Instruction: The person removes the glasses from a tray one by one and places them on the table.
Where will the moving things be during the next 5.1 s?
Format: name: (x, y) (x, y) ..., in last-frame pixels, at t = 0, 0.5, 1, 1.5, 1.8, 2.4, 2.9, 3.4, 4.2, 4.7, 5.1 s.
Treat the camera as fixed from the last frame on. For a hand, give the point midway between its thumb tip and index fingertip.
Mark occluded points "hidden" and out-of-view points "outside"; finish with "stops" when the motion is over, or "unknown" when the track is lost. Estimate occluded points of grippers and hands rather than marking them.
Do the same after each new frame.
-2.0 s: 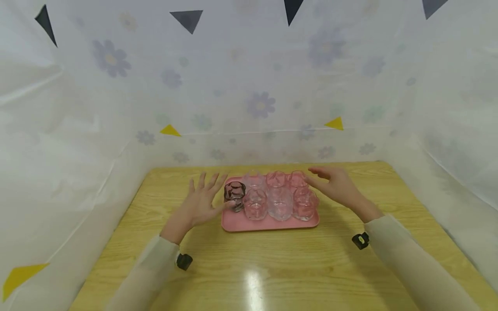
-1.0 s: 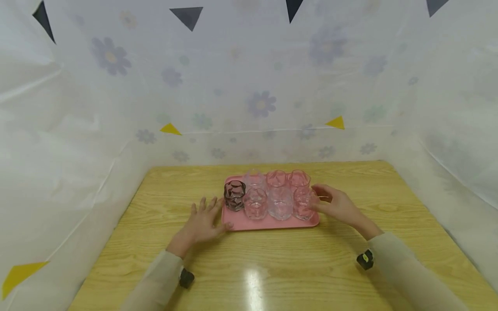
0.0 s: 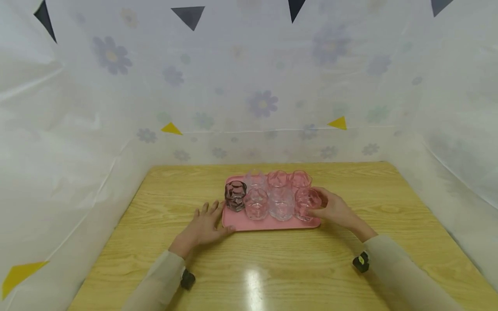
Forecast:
pink faceted glass: (307, 204) (308, 204) (320, 198) (350, 192) (366, 188) (386, 186) (394, 188) stops
right hand: (309, 201) (310, 201) (324, 192) (355, 186) (371, 182) (392, 181) (400, 185) (401, 184) (390, 169) (356, 169) (329, 175)

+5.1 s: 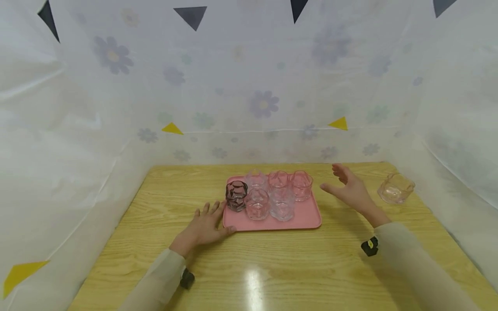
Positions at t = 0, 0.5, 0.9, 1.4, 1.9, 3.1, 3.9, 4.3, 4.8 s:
pink faceted glass: (301, 186) (301, 186) (301, 186) (303, 186) (302, 186) (322, 185) (364, 193) (382, 200) (399, 208)
right hand: (330, 175) (314, 181) (307, 183) (303, 183) (302, 182) (326, 181) (369, 192) (386, 199) (408, 206)

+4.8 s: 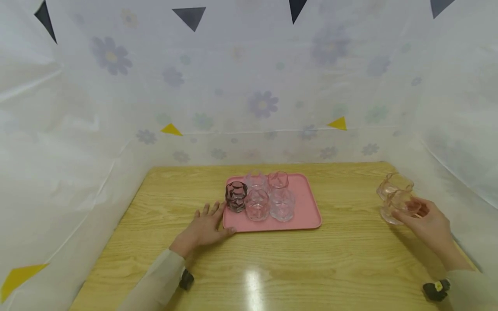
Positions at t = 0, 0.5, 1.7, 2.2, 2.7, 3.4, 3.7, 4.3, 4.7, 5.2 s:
pink faceted glass: (398, 207) (413, 211) (418, 211) stops
right hand: (407, 206) (420, 210) (427, 197) (392, 184) (346, 185) (305, 193) (295, 198) (285, 204) stops

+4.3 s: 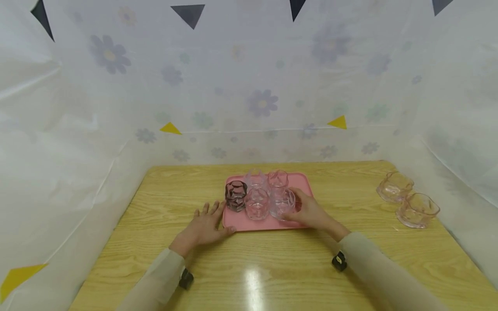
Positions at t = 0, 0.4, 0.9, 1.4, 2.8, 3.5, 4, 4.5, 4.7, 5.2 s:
clear faceted glass: (283, 204) (283, 204) (284, 203) (291, 199) (346, 187) (361, 188) (366, 188) stops
right hand: (285, 203) (285, 203) (284, 204) (293, 201) (350, 184) (364, 186) (370, 186) (371, 186) stops

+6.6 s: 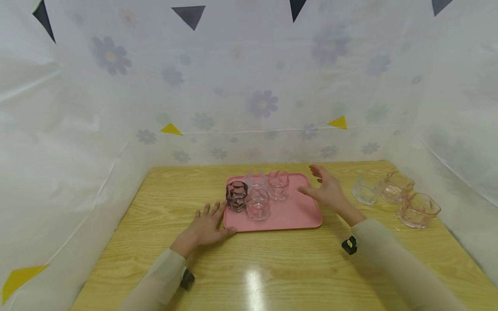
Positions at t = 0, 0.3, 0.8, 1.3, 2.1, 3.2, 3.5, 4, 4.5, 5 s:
pink faceted glass: (279, 186) (279, 186) (279, 186) (280, 186) (281, 185) (287, 184) (299, 183) (319, 188) (337, 194) (352, 200)
right hand: (306, 176) (296, 179) (289, 183) (284, 184) (282, 182) (290, 180) (301, 177) (323, 183) (341, 190) (357, 197)

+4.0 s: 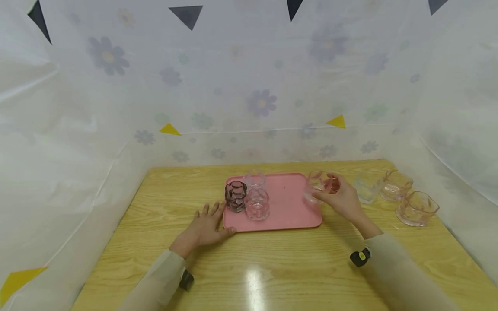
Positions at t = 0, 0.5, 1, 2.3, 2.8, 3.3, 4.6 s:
pink faceted glass: (318, 187) (336, 194) (351, 199) (382, 206) stops
right hand: (322, 182) (340, 189) (356, 196) (388, 203) (390, 202) (390, 202) (370, 193)

